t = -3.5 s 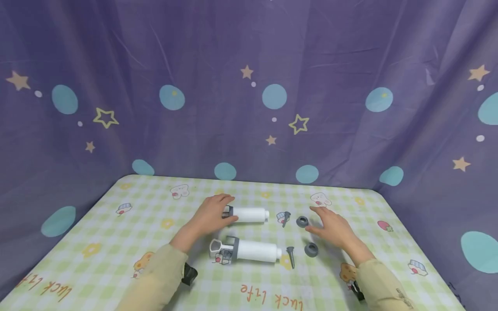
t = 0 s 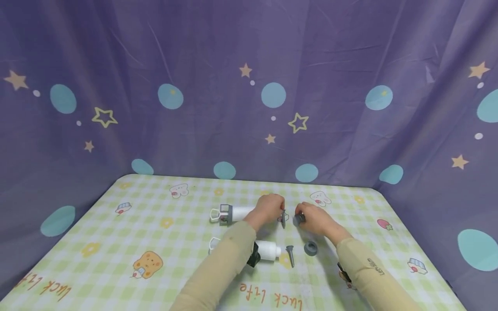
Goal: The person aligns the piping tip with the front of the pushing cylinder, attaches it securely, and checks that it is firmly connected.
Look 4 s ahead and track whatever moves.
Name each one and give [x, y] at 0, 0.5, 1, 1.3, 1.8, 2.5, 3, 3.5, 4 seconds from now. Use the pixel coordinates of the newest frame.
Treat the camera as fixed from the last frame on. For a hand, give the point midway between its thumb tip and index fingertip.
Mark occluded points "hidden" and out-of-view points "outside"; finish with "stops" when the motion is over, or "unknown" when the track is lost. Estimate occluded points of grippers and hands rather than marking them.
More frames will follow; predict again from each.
gray piping tip: [283, 219] [284, 213] [281, 207] [279, 205] [275, 204] stops
gray coupler ring: [299, 219] [297, 212] [291, 210] [287, 209] [280, 206] [280, 204] [278, 205] stops
left hand: [276, 210] [273, 207] [270, 204] [268, 204] [265, 205] [268, 207] [269, 207] [267, 206] [255, 208]
right hand: [293, 219] [289, 212] [283, 210] [280, 210] [274, 206] [274, 205] [272, 205] stops

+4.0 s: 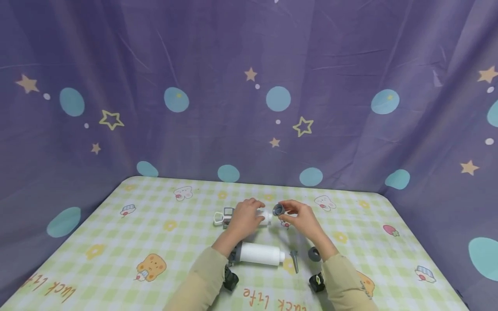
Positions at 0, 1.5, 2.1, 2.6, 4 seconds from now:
white icing syringe cylinder: [245, 217] [244, 210] stops
gray piping tip: [278, 210] [284, 211] stops

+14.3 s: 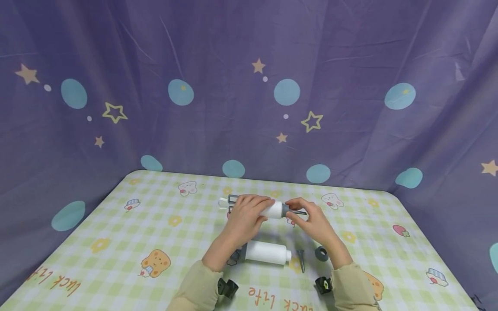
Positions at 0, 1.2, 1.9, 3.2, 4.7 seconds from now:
white icing syringe cylinder: [254, 206] hidden [254, 208] [256, 211] [259, 217]

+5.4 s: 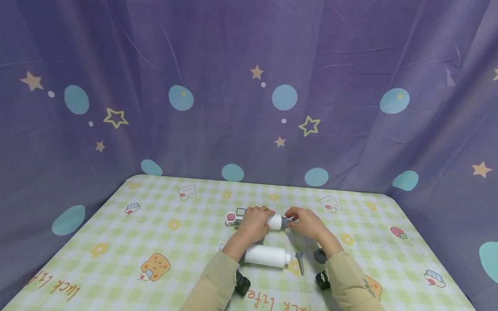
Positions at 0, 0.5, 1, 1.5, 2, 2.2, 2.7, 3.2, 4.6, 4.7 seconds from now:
gray piping tip: [300, 262] [300, 262] [300, 262] [300, 262] [301, 264] [301, 264] [300, 261] [297, 252] [280, 219] [279, 217]
gray coupler ring: [320, 256] [320, 256] [320, 256] [320, 256] [320, 256] [319, 255] [317, 252] [313, 241] [290, 222] [289, 220]
left hand: [266, 219] [279, 224] [294, 244] [296, 253] [295, 256] [294, 256] [294, 251] [291, 243] [270, 217] [269, 215]
right hand: [280, 220] [290, 221] [300, 235] [307, 251] [309, 253] [309, 255] [309, 251] [305, 239] [284, 220] [282, 219]

